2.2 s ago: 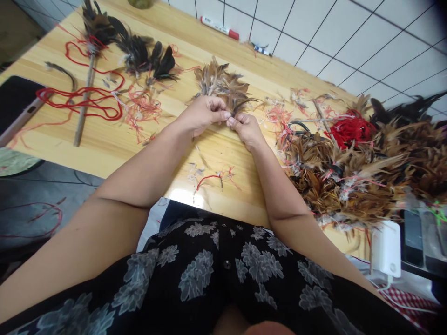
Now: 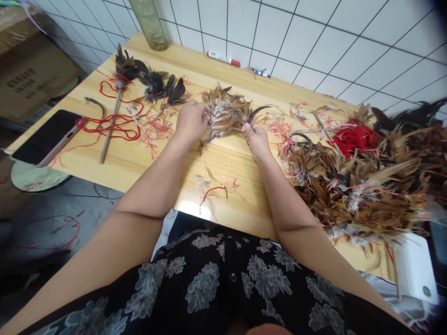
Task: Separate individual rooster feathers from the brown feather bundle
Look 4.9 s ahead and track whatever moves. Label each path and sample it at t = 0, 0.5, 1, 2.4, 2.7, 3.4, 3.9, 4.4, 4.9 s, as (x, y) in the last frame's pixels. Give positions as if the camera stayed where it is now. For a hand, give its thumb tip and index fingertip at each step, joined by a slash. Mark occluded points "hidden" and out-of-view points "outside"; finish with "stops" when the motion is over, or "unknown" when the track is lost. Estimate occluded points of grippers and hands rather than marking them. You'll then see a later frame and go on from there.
small bunch of brown feathers: hidden hidden hidden (238, 115) (237, 114) (233, 113) (229, 114) (227, 115) (220, 103)
left hand: (212, 120)/(209, 117) (222, 127)/(212, 122) (220, 127)/(212, 126) (236, 125)/(225, 124) (236, 129)/(226, 125) (236, 122)/(223, 126) (239, 125)/(224, 125) (240, 132)/(227, 133) (231, 113)/(224, 119)

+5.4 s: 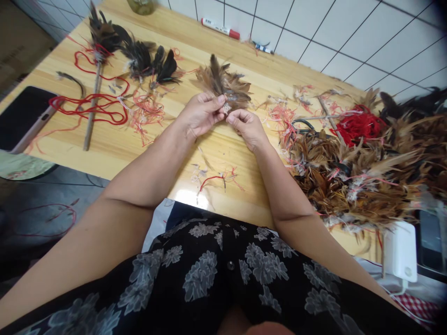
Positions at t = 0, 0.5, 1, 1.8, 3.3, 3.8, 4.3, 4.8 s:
small bunch of brown feathers: (219, 83) (223, 86) (221, 84) (216, 86) (221, 88) (220, 89) (226, 95) (230, 95)
left hand: (232, 96)/(223, 103) (235, 97)/(226, 105) (237, 98)/(226, 107) (234, 97)/(220, 105) (242, 102)/(225, 111) (239, 103)/(221, 106) unknown
right hand: (214, 108)/(230, 121) (218, 106)/(231, 121) (225, 103)/(228, 120) unknown

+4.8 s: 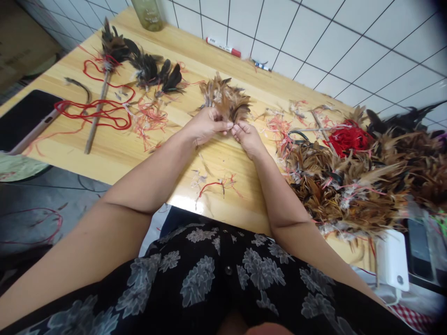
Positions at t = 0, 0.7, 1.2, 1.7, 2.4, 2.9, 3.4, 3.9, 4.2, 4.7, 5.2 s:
small bunch of brown feathers: (231, 106) (236, 106) (253, 102) (254, 102) (253, 103) (255, 101) (260, 101) (247, 103) (241, 104) (237, 106) (237, 107)
left hand: (241, 127)/(229, 125) (236, 121)/(225, 119) (212, 110)/(207, 111) (223, 112)/(213, 111) (214, 112)/(206, 114) (221, 113)/(210, 113) (238, 124)/(231, 124) (240, 116)/(222, 118) (234, 112)/(218, 116) stops
right hand: (223, 117)/(234, 133) (221, 115)/(235, 132) (243, 104)/(248, 122) (240, 99)/(246, 122) (236, 102)/(246, 123) (238, 101)/(247, 122) (253, 97)/(250, 121) (236, 107)/(237, 127) (232, 108)/(235, 127) (223, 110)/(233, 129) (219, 111)/(231, 130)

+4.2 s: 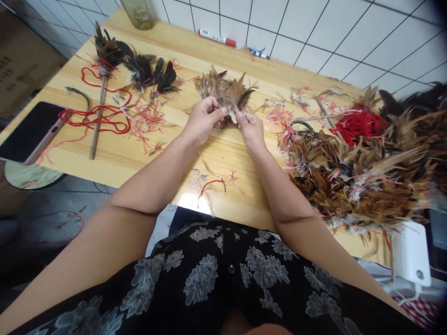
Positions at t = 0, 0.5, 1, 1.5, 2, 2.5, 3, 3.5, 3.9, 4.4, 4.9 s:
small bunch of brown feathers: (238, 97) (235, 100) (234, 101) (238, 99) (245, 98) (234, 100) (256, 96) (251, 96) (235, 100) (261, 93) hidden
left hand: (232, 106)/(215, 112) (230, 103)/(219, 109) (229, 106)/(218, 110) (233, 105)/(217, 108) (230, 98)/(212, 103) (237, 111)/(217, 113) (230, 123)/(224, 122) (229, 117)/(223, 118) (233, 116)/(221, 115) (218, 116)/(215, 115) (218, 120)/(217, 120)
right hand: (229, 102)/(234, 122) (220, 105)/(232, 124) (215, 106)/(230, 125) (223, 101)/(232, 121) (223, 98)/(235, 118) (217, 105)/(229, 124) (238, 94)/(243, 115) (235, 101)/(236, 119) (219, 108)/(228, 126) (245, 95)/(244, 115) unknown

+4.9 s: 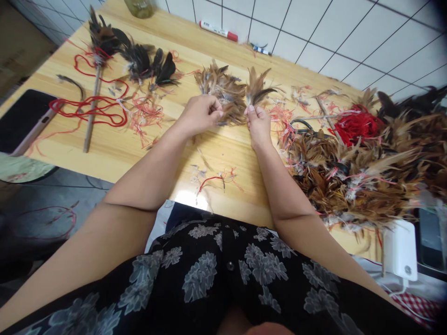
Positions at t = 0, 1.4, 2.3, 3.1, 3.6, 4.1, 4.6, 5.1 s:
small bunch of brown feathers: hidden (261, 91) (254, 92) (235, 95) stops
left hand: (218, 116)/(217, 116) (218, 117)/(217, 114) (223, 112)/(219, 107) (232, 114)/(221, 109) (228, 115)/(224, 112) (231, 112)/(225, 107) (230, 115)/(221, 103) (237, 115)/(222, 114)

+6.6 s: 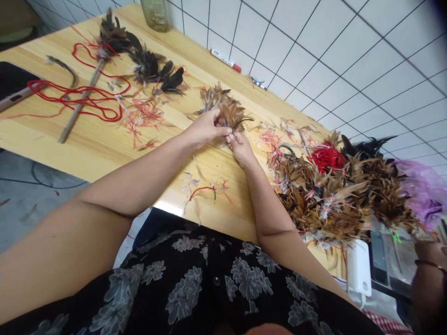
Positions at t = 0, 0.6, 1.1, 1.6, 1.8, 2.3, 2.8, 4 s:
small bunch of brown feathers: (233, 116) (231, 117) (243, 116) (255, 116) (256, 115) (252, 113) (249, 113) (248, 112)
left hand: (238, 132)/(226, 125) (220, 104)/(216, 104) (210, 103)/(212, 102) (215, 143)/(216, 145) (212, 127)/(213, 130) (212, 130)/(215, 130) (205, 129)/(207, 130) (206, 124)/(206, 123)

